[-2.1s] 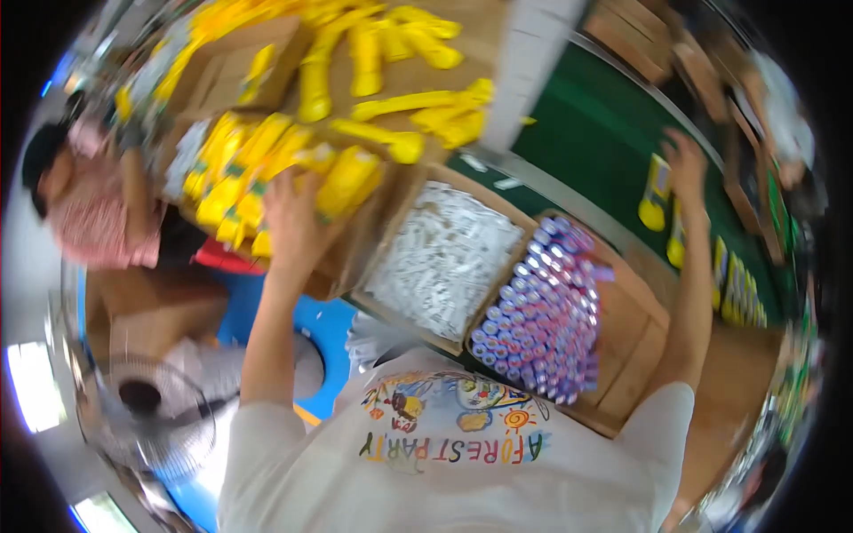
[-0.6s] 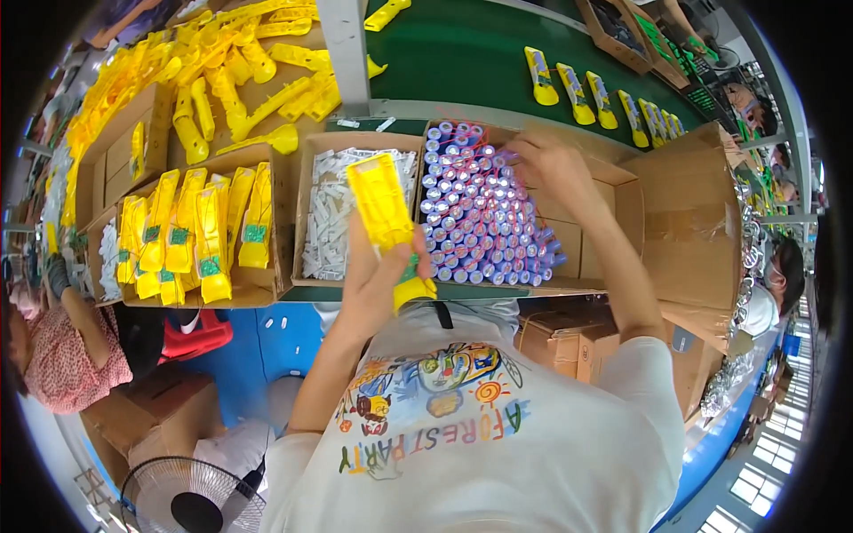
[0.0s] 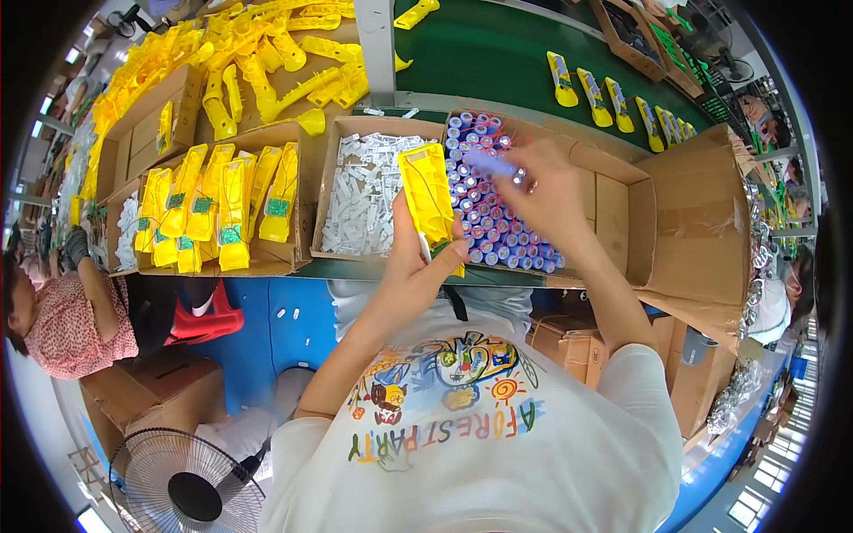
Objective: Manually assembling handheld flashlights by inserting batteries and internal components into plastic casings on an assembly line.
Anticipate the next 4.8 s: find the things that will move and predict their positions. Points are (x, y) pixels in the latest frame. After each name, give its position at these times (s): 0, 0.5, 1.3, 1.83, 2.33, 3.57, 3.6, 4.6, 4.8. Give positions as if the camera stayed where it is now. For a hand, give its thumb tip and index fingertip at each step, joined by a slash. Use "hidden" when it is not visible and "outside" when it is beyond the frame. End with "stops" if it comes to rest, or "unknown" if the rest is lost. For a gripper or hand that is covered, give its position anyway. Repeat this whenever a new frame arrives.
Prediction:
yellow flashlight casing: (431, 207) (432, 210) (419, 207) (339, 236) (340, 231) (412, 221) (423, 214) (558, 83) (558, 83)
yellow flashlight casing: (279, 193) (279, 193) (279, 193) (279, 193) (279, 193) (279, 193) (279, 193) (397, 183) (380, 192)
purple cylindrical battery: (490, 164) (485, 185) (425, 207) (327, 220) (327, 214) (413, 199) (423, 193) (557, 77) (557, 77)
small white plastic piece: hidden hidden hidden (368, 165) (385, 166) (406, 164) (406, 164) hidden hidden
left hand: (458, 243)/(427, 181) (435, 231)/(431, 185) (432, 249)/(410, 190) (358, 242)/(335, 211) (361, 223)/(345, 202) (413, 213)/(419, 200) (422, 214)/(423, 191) (430, 236)/(391, 173) (422, 238)/(374, 181)
right hand: (512, 173)/(516, 156) (456, 242)/(461, 239) (416, 244)/(444, 231) (371, 176)/(364, 170) (387, 178)/(384, 157) (412, 171)/(434, 176) (424, 162)/(435, 162) (419, 231)/(413, 209) (426, 225)/(430, 218)

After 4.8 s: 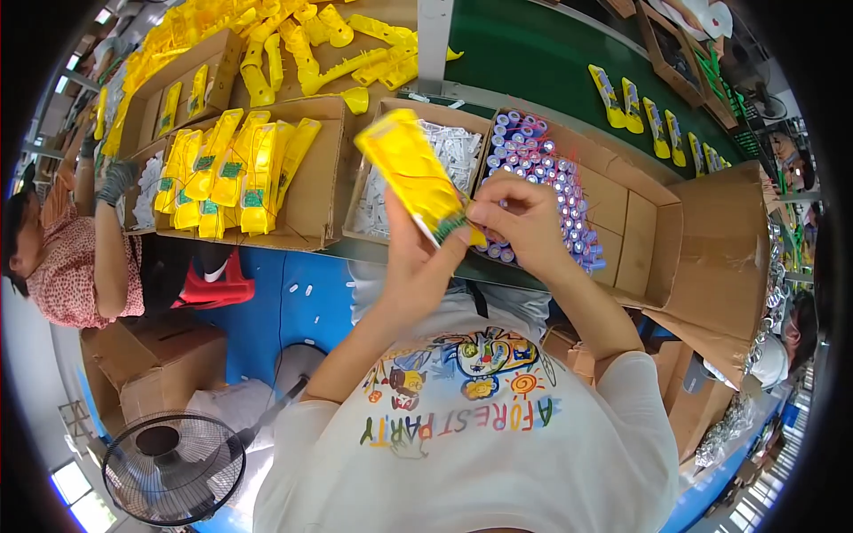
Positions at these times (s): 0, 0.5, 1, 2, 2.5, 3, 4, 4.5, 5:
yellow flashlight casing: (418, 180) (426, 192) (442, 195) (431, 217) (363, 223) (397, 224) (597, 96) stops
yellow flashlight casing: (260, 180) (260, 180) (260, 180) (260, 180) (260, 180) (260, 180) (263, 171) (397, 179) (433, 199)
purple cylindrical battery: hidden hidden hidden (436, 206) (357, 200) (401, 202) (597, 89) stops
left hand: (462, 231)/(421, 167) (447, 233)/(428, 172) (452, 220)/(446, 188) (438, 231)/(436, 193) (369, 227)/(364, 204) (393, 224)/(400, 200) (260, 206)/(236, 179) (446, 222)/(411, 161) (405, 206)/(433, 168)
right hand: (468, 219)/(472, 212) (488, 183)/(485, 176) (507, 229)/(505, 220) (449, 214)/(418, 175) (405, 174)/(400, 169) (412, 158)/(407, 150) (588, 51)/(586, 44) (460, 215)/(458, 200) (451, 229)/(451, 218)

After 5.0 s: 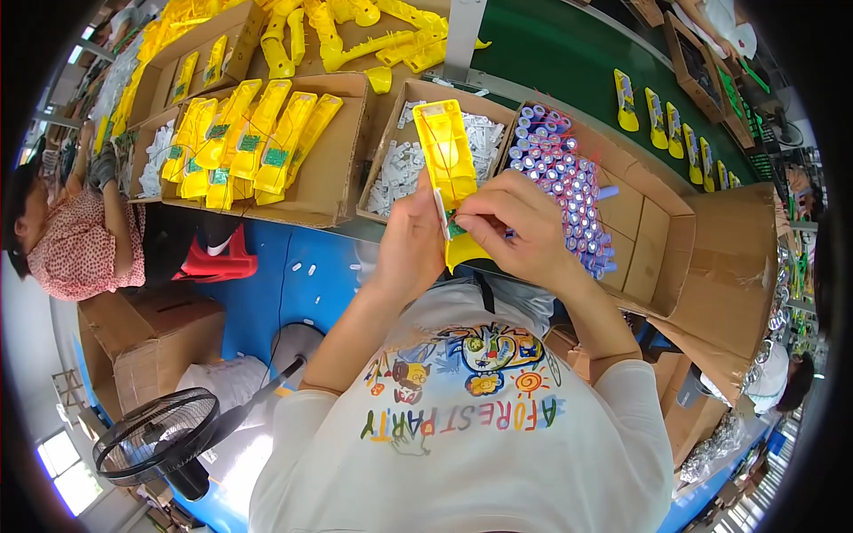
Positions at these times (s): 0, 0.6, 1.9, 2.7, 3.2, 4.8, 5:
yellow flashlight casing: (452, 183) (423, 173) (501, 204) (396, 211) (390, 212) (628, 100) (628, 100)
yellow flashlight casing: (228, 124) (228, 124) (228, 124) (228, 124) (228, 124) (213, 123) (298, 98)
purple cylindrical battery: hidden hidden (510, 208) (388, 184) (383, 186) (627, 93) (627, 93)
left hand: (423, 188)/(454, 152) (438, 193)/(423, 149) (508, 246)/(505, 189) (390, 220)/(383, 187) (374, 205)/(383, 193) (217, 136)/(202, 113) (326, 97)/(320, 81)
right hand: (468, 215)/(470, 204) (473, 210)/(479, 207) (495, 229)/(527, 213) (426, 175)/(420, 167) (427, 173)/(424, 167) (623, 53)/(623, 44) (542, 85)/(529, 77)

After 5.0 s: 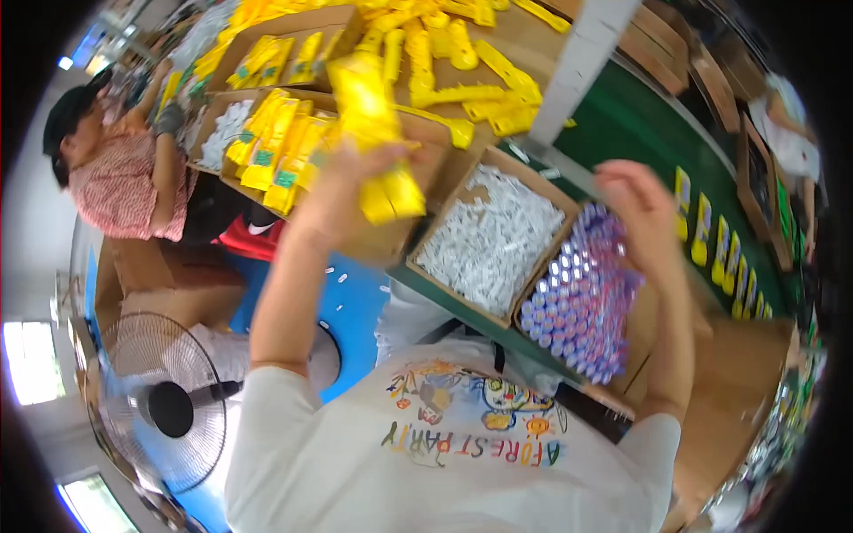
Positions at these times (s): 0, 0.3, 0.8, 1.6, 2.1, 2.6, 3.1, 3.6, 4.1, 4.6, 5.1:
yellow flashlight casing: (375, 137) (482, 253) (502, 280) (532, 309) (517, 307) (529, 286) (408, 264) (423, 284) (451, 287) (450, 291) (565, 253)
purple cylindrical battery: hidden hidden hidden hidden (637, 273) (534, 299) (399, 245) (415, 263) (453, 271) (454, 275) (586, 234)
small white plastic piece: hidden hidden hidden hidden hidden hidden hidden (482, 213) (484, 214) (470, 230) hidden
left hand: (403, 148)/(400, 125) (485, 242)/(499, 224) (496, 278)/(506, 245) (521, 326)/(548, 287) (510, 324)/(530, 294) (521, 324)/(531, 272) (406, 249)/(420, 238) (420, 263)/(440, 251) (458, 278)/(467, 263) (460, 285)/(463, 273) (503, 312)/(516, 270)
right hand: (612, 187)/(602, 174) (499, 288)/(490, 270) (517, 294)/(526, 288) (664, 269)/(666, 258) (642, 284)/(647, 277) (523, 299)/(540, 305) (490, 211)/(485, 204) (491, 216)/(485, 209) (482, 224)/(496, 212) (480, 244)/(504, 249) (613, 190)/(599, 178)

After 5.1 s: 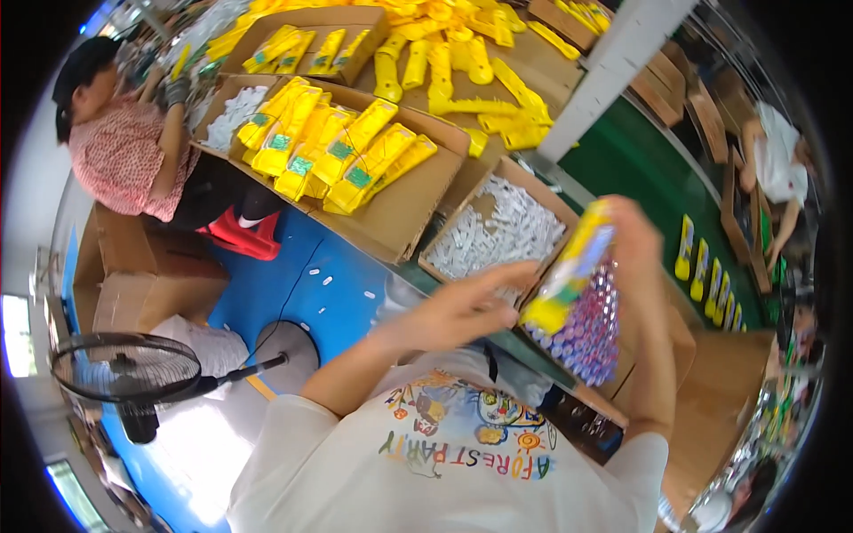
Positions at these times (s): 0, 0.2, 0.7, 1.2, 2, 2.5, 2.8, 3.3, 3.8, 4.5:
yellow flashlight casing: (570, 266) (696, 208) (689, 243) stops
yellow flashlight casing: (353, 140) (353, 140) (333, 84) (503, 233) (538, 317) (471, 266) (445, 272) (427, 227) (468, 247) (494, 260)
purple cylindrical battery: (592, 251) (707, 202) (687, 232) stops
purple cylindrical battery: hidden hidden hidden hidden (617, 260) (483, 242) (459, 238) (424, 202) (457, 219) (504, 244)
small white plastic piece: hidden hidden hidden hidden hidden hidden hidden (497, 180) (504, 191) (517, 215)
left hand: (515, 313)/(529, 276) (295, 119)/(303, 116) (354, 111)/(342, 103) (519, 278)/(509, 221) (538, 332)/(553, 293) (479, 285)/(487, 246) (434, 257)/(456, 248) (433, 221)/(437, 207) (473, 232)/(477, 214) (498, 261)/(497, 228)
right hand: (617, 213)/(606, 202) (718, 190)/(716, 187) (628, 225)/(624, 213) (544, 269)/(539, 259) (612, 278)/(621, 257) (495, 279)/(493, 238) (444, 296)/(451, 247) (514, 199)/(512, 189) (513, 238)/(526, 237) (523, 227)/(532, 246)

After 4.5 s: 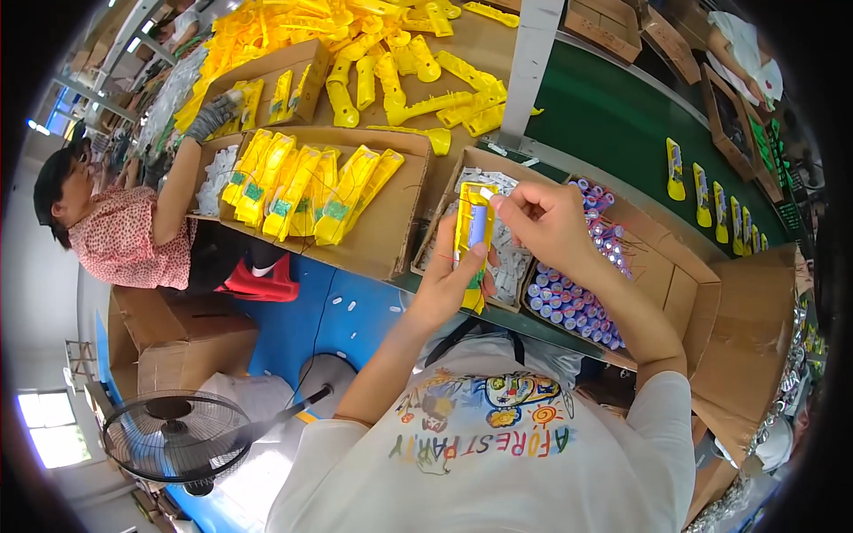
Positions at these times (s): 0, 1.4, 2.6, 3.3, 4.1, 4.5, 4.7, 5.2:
yellow flashlight casing: (473, 244) (678, 176) stops
yellow flashlight casing: (345, 195) (489, 223) (497, 242) (509, 264) (520, 271) (541, 284) (531, 284) (543, 288)
purple cylindrical battery: (477, 227) (679, 171) stops
left hand: (482, 244)/(475, 212) (525, 270)/(501, 212) (509, 286)/(502, 227) (524, 280)/(525, 250) (535, 298)/(539, 261) (548, 305)/(554, 266) (540, 306)/(548, 266) (551, 307)/(557, 267)
right hand: (495, 204)/(511, 220) (539, 261)/(533, 245) (519, 260)/(520, 256) (559, 283)/(564, 277) (604, 250)/(605, 245) (621, 228)/(613, 209) (621, 234)/(608, 216) (625, 250)/(615, 231)

